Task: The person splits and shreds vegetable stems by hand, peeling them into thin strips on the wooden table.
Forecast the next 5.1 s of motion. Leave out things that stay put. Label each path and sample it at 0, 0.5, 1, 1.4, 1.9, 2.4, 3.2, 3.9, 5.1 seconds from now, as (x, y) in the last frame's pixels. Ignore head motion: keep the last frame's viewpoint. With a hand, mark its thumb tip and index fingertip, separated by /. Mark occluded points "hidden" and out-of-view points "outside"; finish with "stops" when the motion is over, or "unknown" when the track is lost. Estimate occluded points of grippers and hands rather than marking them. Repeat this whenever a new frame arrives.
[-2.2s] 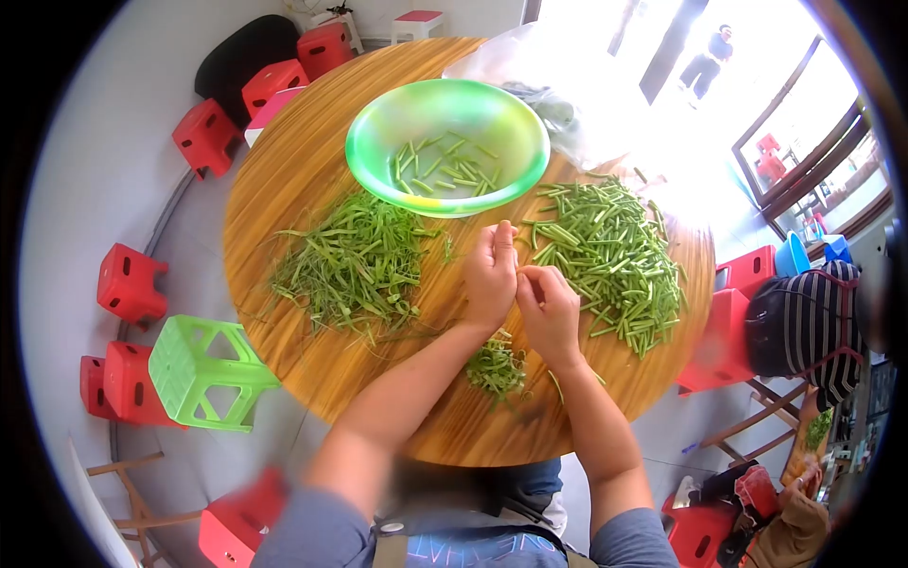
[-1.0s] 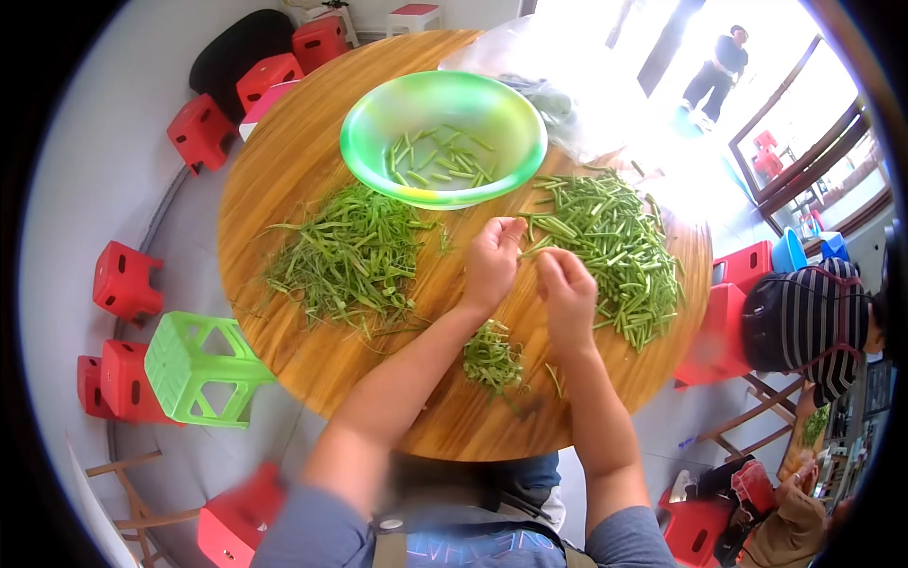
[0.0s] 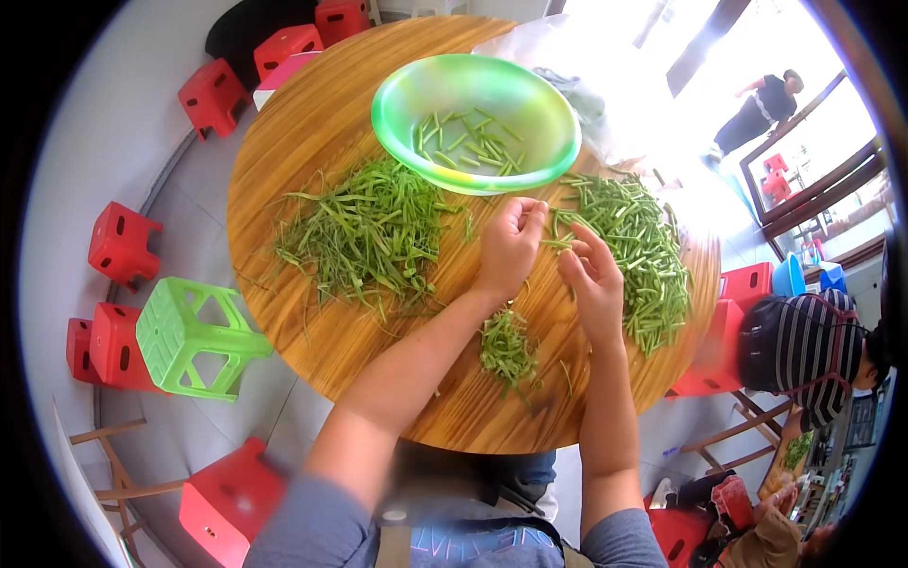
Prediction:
short green vegetable stem: hidden hidden hidden hidden (554, 242) (547, 251) (559, 263) (550, 259) (536, 252)
left hand: (544, 207)/(544, 214) (545, 229)/(533, 230) (552, 250)/(546, 248) (572, 321)/(549, 323) (539, 206)/(550, 223) (543, 205)/(545, 215) (570, 231)/(562, 217) (543, 213)/(556, 227) (536, 190)/(530, 205)
right hand: (568, 250)/(568, 237) (604, 235)/(600, 228) (602, 172)/(602, 163) (593, 234)/(594, 225) (559, 254)/(565, 247) (562, 253)/(555, 251) (570, 262)/(561, 271) (560, 265)/(553, 266) (593, 268)/(587, 267)

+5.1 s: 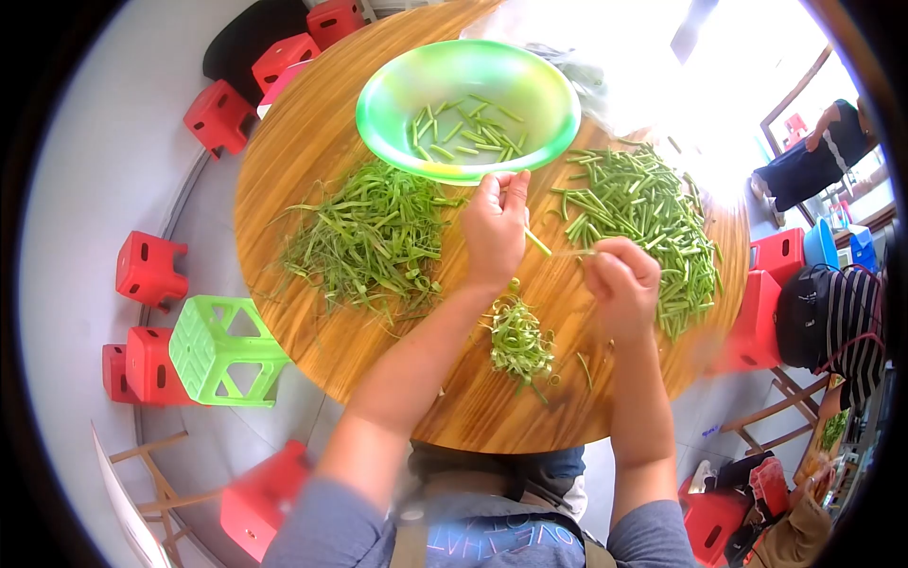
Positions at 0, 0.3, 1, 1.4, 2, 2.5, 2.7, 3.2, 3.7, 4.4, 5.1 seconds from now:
short green vegetable stem: (536, 241) (537, 245) (537, 250) (542, 233) (550, 242) (559, 252) (559, 251) (532, 253) (538, 239) (552, 258) (567, 227)
left hand: (528, 174)/(525, 191) (529, 176)/(529, 191) (536, 182)/(535, 193) (539, 185)/(553, 202) (558, 206)/(551, 192) (569, 220)/(560, 204) (571, 218)/(560, 202) (518, 178)/(530, 194) (545, 195)/(546, 202) (566, 211)/(557, 206) (540, 183)/(532, 180)
right hand: (598, 255)/(590, 255) (569, 276)/(569, 281) (552, 255)/(540, 265) (545, 253)/(540, 258) (565, 246)/(554, 247) (569, 251)/(561, 252) (569, 250)/(561, 253) (549, 268)/(543, 266) (551, 280)/(548, 278) (567, 259)/(552, 264) (582, 243)/(585, 233)

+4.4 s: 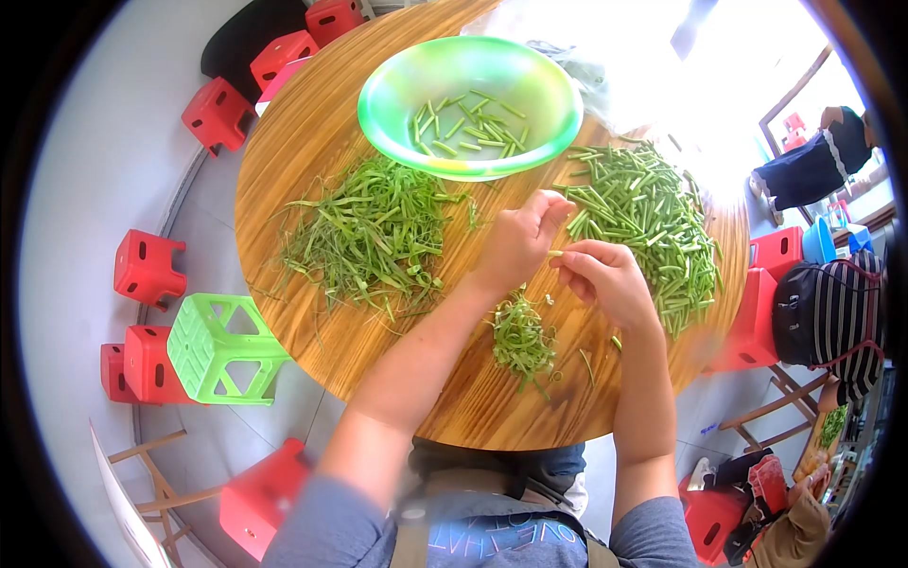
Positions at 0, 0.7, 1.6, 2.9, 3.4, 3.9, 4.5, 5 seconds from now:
short green vegetable stem: (555, 254) (570, 223) (555, 229) hidden hidden hidden hidden hidden
short green vegetable stem: (617, 342) (617, 342) (617, 342) (617, 342) (617, 342) (620, 348) (622, 355) (583, 261)
left hand: (569, 207)/(559, 202) (544, 179)/(536, 176) (551, 190)/(540, 199) (556, 216)/(554, 212) (572, 268)/(553, 282) (554, 216)/(553, 224) (565, 236)/(558, 239) (573, 208)/(578, 225)
right hand: (570, 254)/(555, 260) (585, 239)/(588, 229) (587, 245)/(579, 241) (591, 201)/(596, 198) (588, 227)/(583, 217) (555, 324)/(554, 305) (626, 365)/(634, 353) (599, 266)/(602, 259)

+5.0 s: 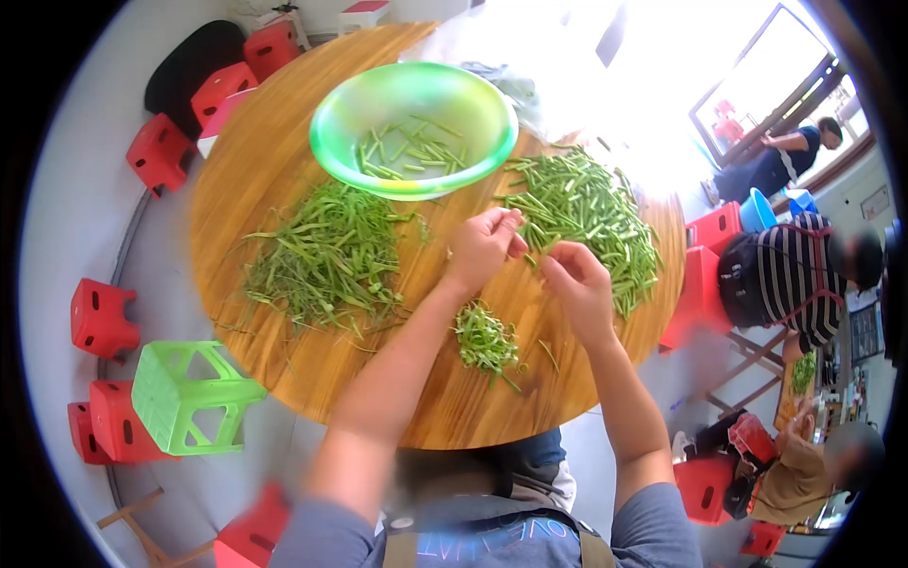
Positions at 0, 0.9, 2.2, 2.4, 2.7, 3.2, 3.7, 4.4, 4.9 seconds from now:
short green vegetable stem: (531, 258) (511, 228) hidden hidden hidden hidden hidden hidden hidden
short green vegetable stem: hidden hidden hidden hidden hidden hidden (625, 172) (489, 222) (497, 238)
left hand: (517, 212)/(523, 227) (493, 203)/(501, 215) (495, 209)/(501, 215) (494, 208)/(501, 215) (494, 209)/(499, 218) (495, 209)/(498, 215) (496, 210)/(501, 215) (483, 196)/(497, 203) (495, 200)/(500, 208)
right hand: (546, 259)/(548, 254) (539, 216)/(535, 218) (644, 197)/(640, 191) (584, 279)/(572, 260) (565, 308)/(560, 291) (639, 208)/(644, 195) (635, 178)/(630, 171) (500, 240)/(498, 232) (509, 239)/(505, 232)

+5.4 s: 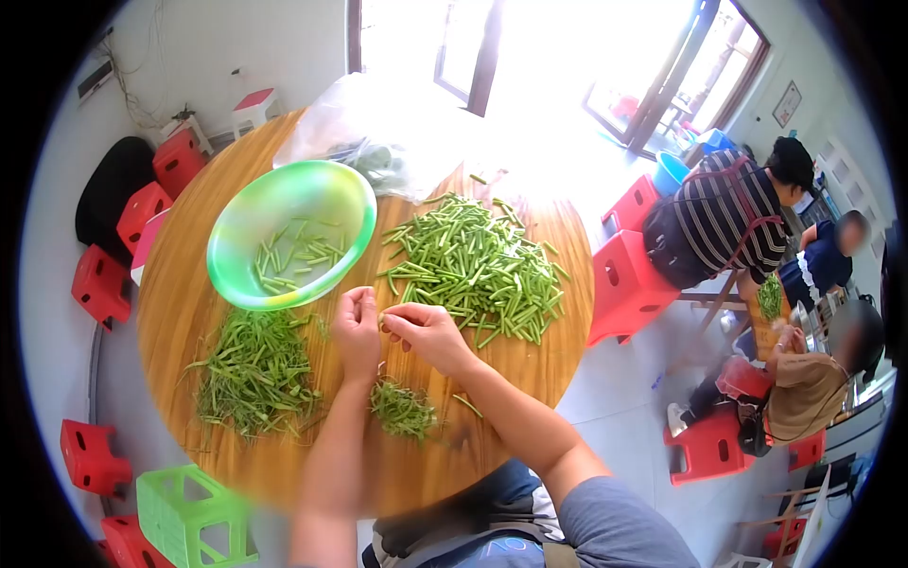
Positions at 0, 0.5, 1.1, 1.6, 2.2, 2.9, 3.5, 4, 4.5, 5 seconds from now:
short green vegetable stem: (382, 321) (382, 321) (380, 320) (381, 331) (389, 325) (385, 323) (360, 313) (380, 318) (383, 322) (362, 323)
left hand: (369, 292)/(369, 292) (374, 290)/(377, 292) (368, 290)/(368, 291) (374, 295)/(374, 293) (378, 292)/(379, 290) (374, 289)/(377, 292) (356, 284)/(361, 289) (374, 291)/(375, 295) (371, 288)/(379, 293) (341, 286)/(364, 288)
right hand: (389, 319)/(383, 318) (391, 323)/(386, 320) (396, 318)/(388, 322) (397, 322)/(391, 337) (399, 319)/(397, 333) (390, 326)/(387, 332) (385, 370)/(385, 375) (393, 324)/(391, 321) (389, 322)/(386, 315) (381, 323)/(376, 321)

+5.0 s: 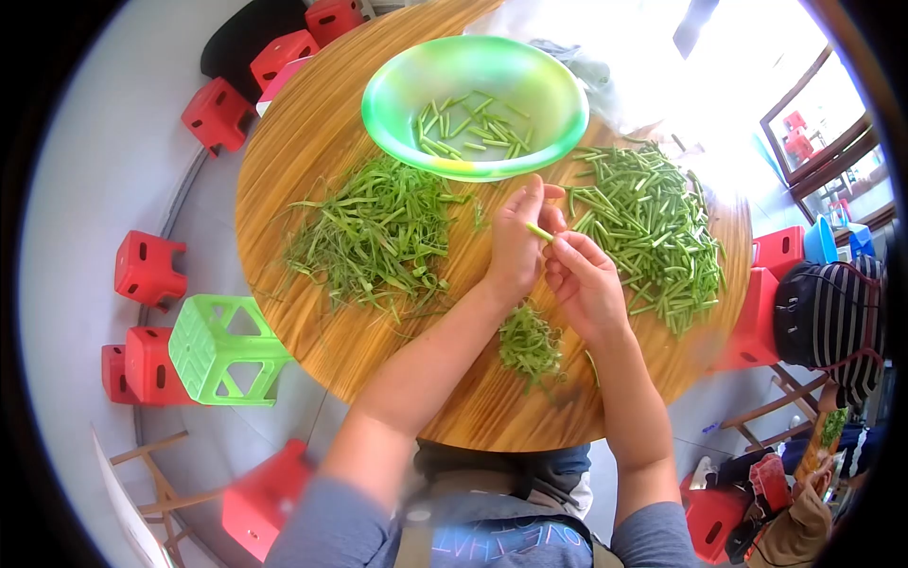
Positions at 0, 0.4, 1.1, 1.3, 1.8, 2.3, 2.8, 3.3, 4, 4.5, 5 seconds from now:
short green vegetable stem: (541, 233) (538, 231) (559, 253) (559, 256) (545, 249) (548, 250) (550, 250) (537, 248) (539, 253) (538, 252) (555, 255)
left hand: (534, 181)/(558, 195) (529, 174)/(554, 195) (567, 200)/(561, 205) (566, 202)/(561, 206) (538, 186)/(551, 201) (536, 178)/(552, 201) (554, 188)/(563, 216) (531, 173)/(544, 194) (528, 180)/(542, 197) (533, 196)/(559, 210) (577, 210)/(587, 241)
right hand: (565, 243)/(558, 238) (564, 245)/(559, 243) (572, 254)/(560, 261) (573, 254)/(563, 260) (560, 268)/(551, 269) (547, 304)/(548, 299) (569, 252)/(570, 239) (557, 263)/(550, 253) (553, 264)/(550, 257) (557, 262)/(552, 257) (578, 253)/(568, 257)

